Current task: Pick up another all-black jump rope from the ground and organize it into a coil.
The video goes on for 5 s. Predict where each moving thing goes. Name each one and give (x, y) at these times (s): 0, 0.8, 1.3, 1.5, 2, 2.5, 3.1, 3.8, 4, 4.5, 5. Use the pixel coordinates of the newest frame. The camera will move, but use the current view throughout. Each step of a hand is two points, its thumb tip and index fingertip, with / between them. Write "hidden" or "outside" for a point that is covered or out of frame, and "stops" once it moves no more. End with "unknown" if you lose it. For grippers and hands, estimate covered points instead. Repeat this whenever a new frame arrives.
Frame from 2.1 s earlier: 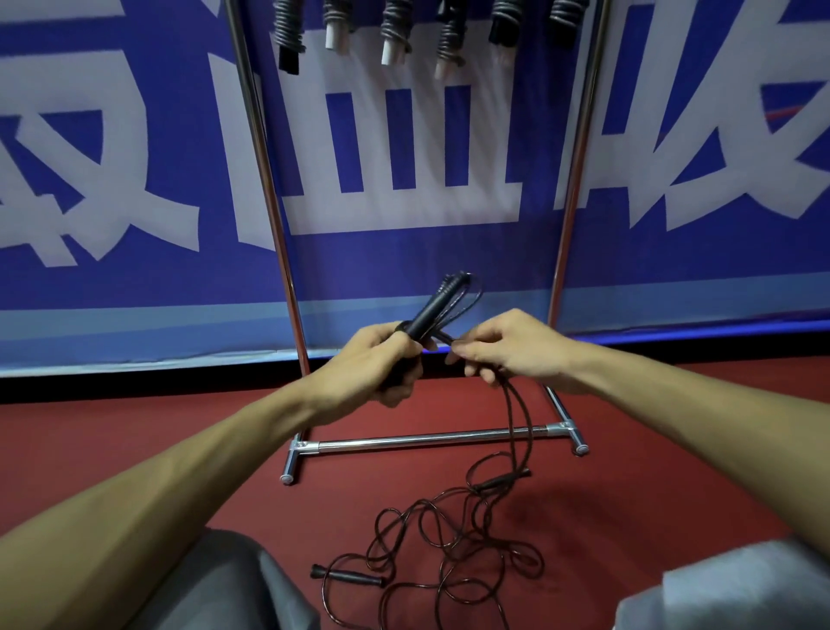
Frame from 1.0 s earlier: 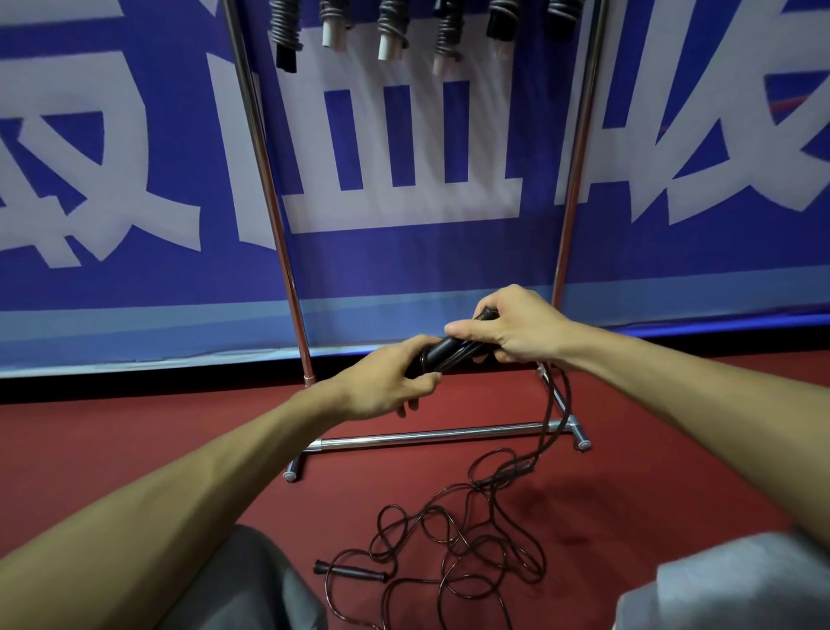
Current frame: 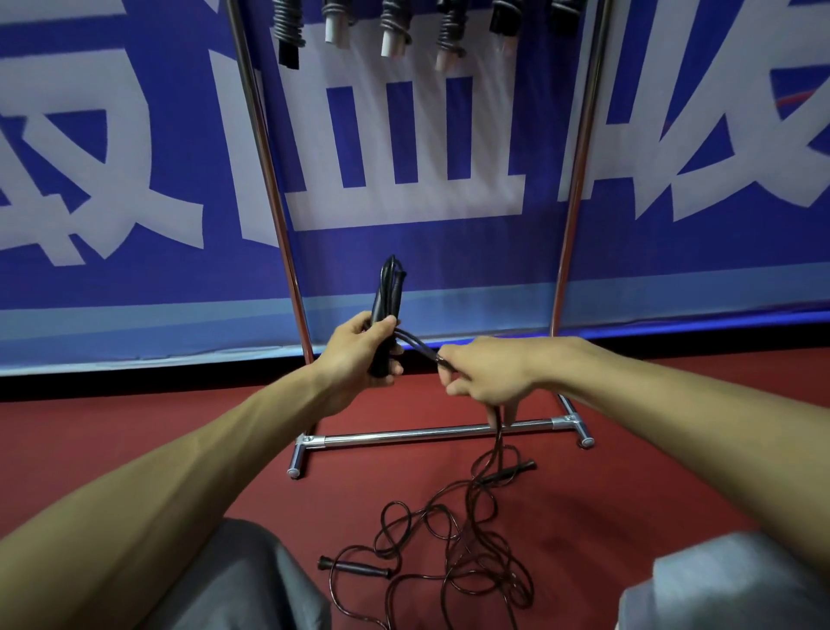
black jump rope: (386, 318) (457, 380) (413, 321) (406, 315) (429, 373) (451, 342) (375, 330) (453, 385) (440, 350) (390, 321) (443, 389)
left hand: (395, 318)/(399, 326) (471, 406)/(460, 402) (418, 331)/(428, 317) (412, 325)/(419, 318) (414, 396)/(422, 371) (462, 362)/(452, 367) (382, 331)/(387, 334) (476, 413)/(477, 390) (444, 366)/(441, 373) (396, 320)/(398, 302) (444, 413)/(453, 379)
right hand: (452, 384)/(448, 387) (450, 345)/(485, 340) (447, 355)/(454, 367) (453, 379)/(454, 364) (455, 343)/(432, 353) (481, 320)/(471, 336) (440, 379)/(442, 377) (449, 349)/(476, 356) (464, 347)/(475, 368) (430, 374)/(443, 378) (443, 344)/(461, 333)

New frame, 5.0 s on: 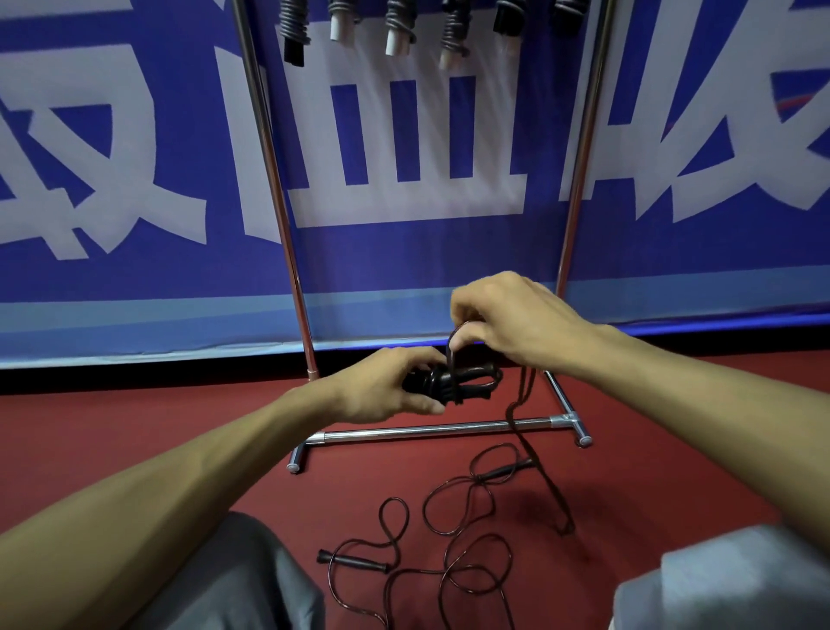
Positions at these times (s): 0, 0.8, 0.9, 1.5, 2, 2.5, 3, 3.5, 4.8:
black jump rope: (444, 383) (411, 329) (406, 321) (454, 388) (446, 355) (403, 343) (433, 379) (427, 370) (431, 414)
left hand: (444, 407)/(454, 373) (423, 323)/(430, 303) (418, 315)/(421, 301) (463, 417)/(482, 372) (467, 343)/(470, 345) (416, 320)/(415, 314) (450, 392)/(455, 379) (442, 348)/(455, 357) (479, 385)/(473, 409)
right hand: (444, 338)/(462, 328) (442, 334)/(436, 354) (437, 345)/(434, 360) (448, 323)/(444, 337) (476, 318)/(488, 344) (469, 350)/(458, 359) (446, 342)/(448, 332) (475, 329)/(475, 345) (452, 346)/(472, 342)

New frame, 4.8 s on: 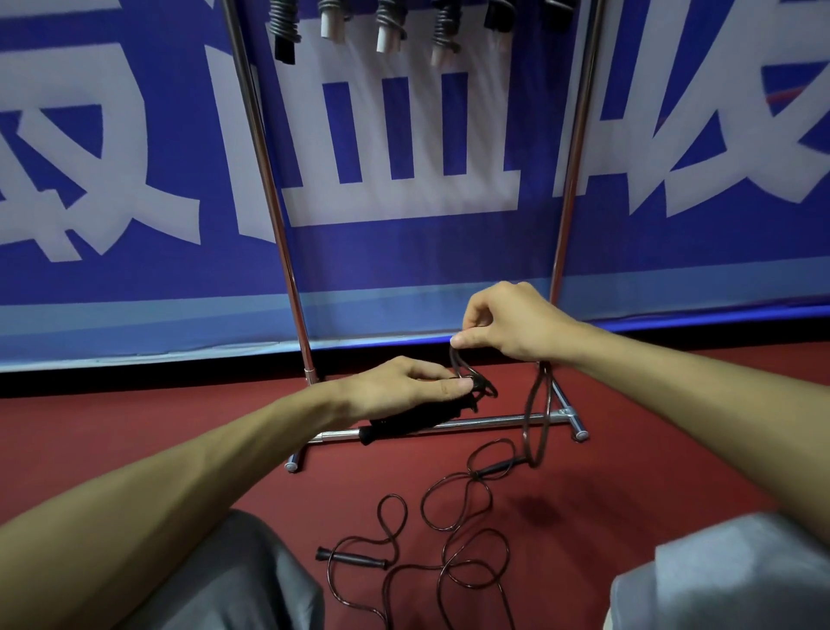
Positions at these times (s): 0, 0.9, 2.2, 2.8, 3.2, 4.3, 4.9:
black jump rope: (425, 410) (370, 330) (429, 390) (405, 344) (392, 333) (420, 364) (407, 342)
left hand: (473, 380)/(468, 405) (373, 290)/(389, 311) (457, 371)/(470, 365) (420, 307)/(427, 298) (407, 330)/(404, 310) (442, 333)/(455, 308) (417, 297)/(433, 292)
right hand: (446, 342)/(466, 338) (468, 343)/(481, 360) (450, 308)/(453, 312) (447, 344)/(454, 346) (450, 376)/(458, 376) (455, 301)/(477, 334) (454, 282)/(476, 263)

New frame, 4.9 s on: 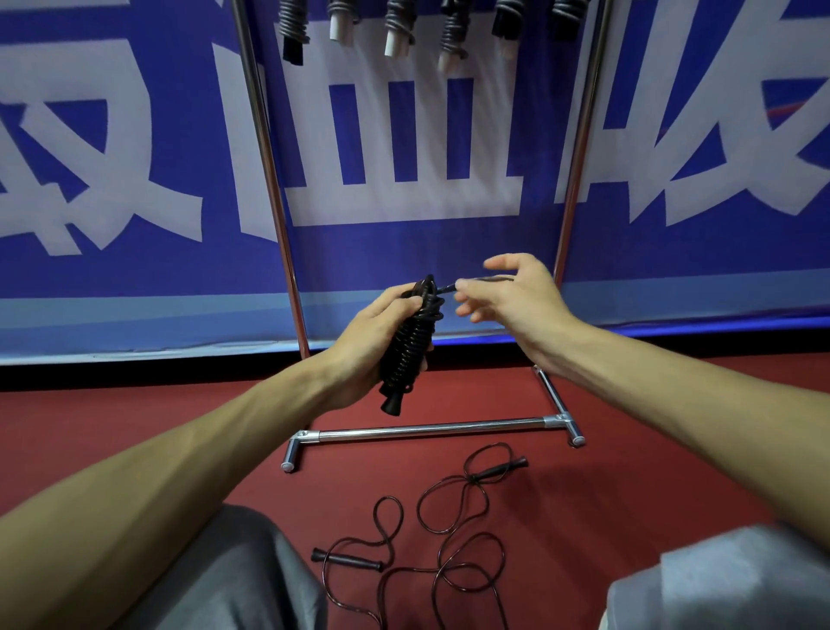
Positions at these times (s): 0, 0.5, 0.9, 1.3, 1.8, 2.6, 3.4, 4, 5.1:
black jump rope: (410, 344) (417, 351) (415, 336) (419, 339) (428, 362) (428, 355) (407, 365) (403, 356) hidden
left hand: (421, 300)/(437, 295) (434, 302)/(444, 312) (421, 284)/(446, 310) (413, 286)/(446, 313) (449, 316)/(466, 313) (445, 310)/(454, 277) (440, 338)/(441, 323) (428, 324)/(438, 316) outside
right hand: (458, 286)/(480, 267) (471, 259)/(469, 233) (463, 271)/(449, 253) (462, 286)/(456, 291) (468, 300)/(457, 299) (465, 293)/(459, 298) (438, 328)/(440, 327) (467, 236)/(464, 248) outside

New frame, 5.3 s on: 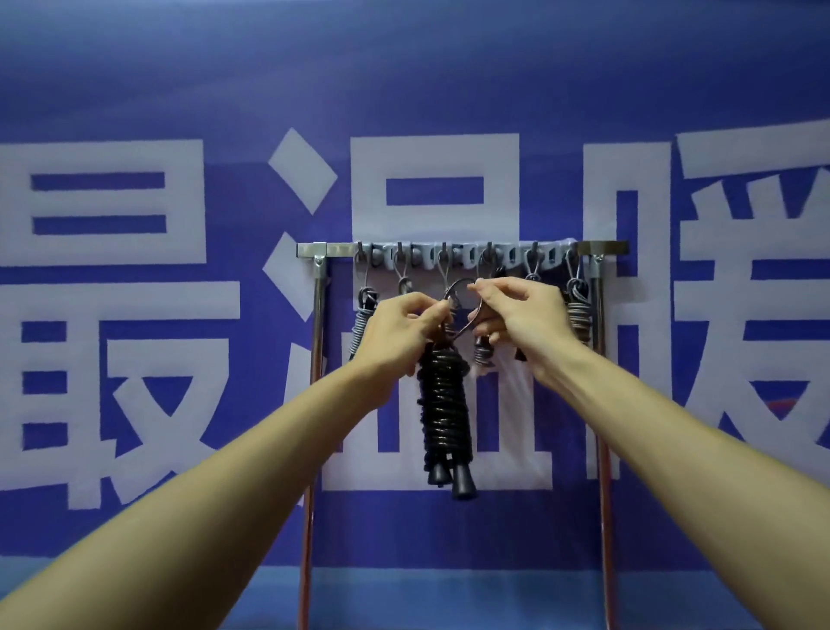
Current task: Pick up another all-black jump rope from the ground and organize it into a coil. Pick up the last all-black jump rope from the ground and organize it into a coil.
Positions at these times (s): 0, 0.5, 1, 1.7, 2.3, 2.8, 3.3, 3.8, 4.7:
black jump rope: (445, 409) (450, 301) (445, 323) (458, 415) stops
left hand: (445, 302)/(451, 322) (440, 245)/(446, 256) (429, 284)/(442, 280) outside outside outside outside outside outside
right hand: (474, 281)/(467, 288) (455, 246)/(457, 246) (457, 276)/(450, 267) outside outside outside outside outside (532, 593)/(522, 611)

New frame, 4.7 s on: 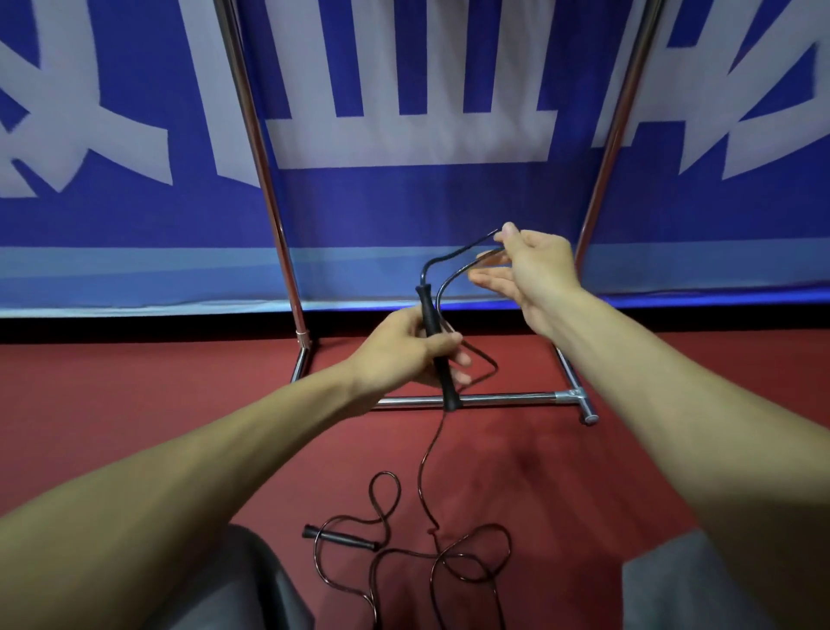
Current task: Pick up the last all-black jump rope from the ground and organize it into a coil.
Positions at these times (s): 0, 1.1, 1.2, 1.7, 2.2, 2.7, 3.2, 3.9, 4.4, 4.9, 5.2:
black jump rope: (434, 435) (446, 481) (460, 484) (478, 445) (454, 414) (445, 473) (481, 451) (399, 432) (471, 500) (459, 428) (453, 415)
left hand: (455, 337)/(452, 336) (453, 367)/(475, 367) (458, 363)/(479, 366) (452, 286)/(456, 296) (368, 242)/(375, 244) (455, 386)/(477, 381) (451, 291)/(453, 296) (393, 296)/(393, 286) (470, 365)/(492, 370) (390, 235)/(393, 241) (327, 254)/(348, 251)
right hand: (506, 225)/(492, 243) (514, 233)/(511, 232) (535, 229)/(533, 231) (497, 283)/(483, 284) (447, 323)/(445, 328) (541, 225)/(535, 239) (504, 284)/(490, 275) (482, 299)/(458, 278) (564, 263)/(558, 239) (491, 351)/(435, 350) (477, 337)/(453, 339)

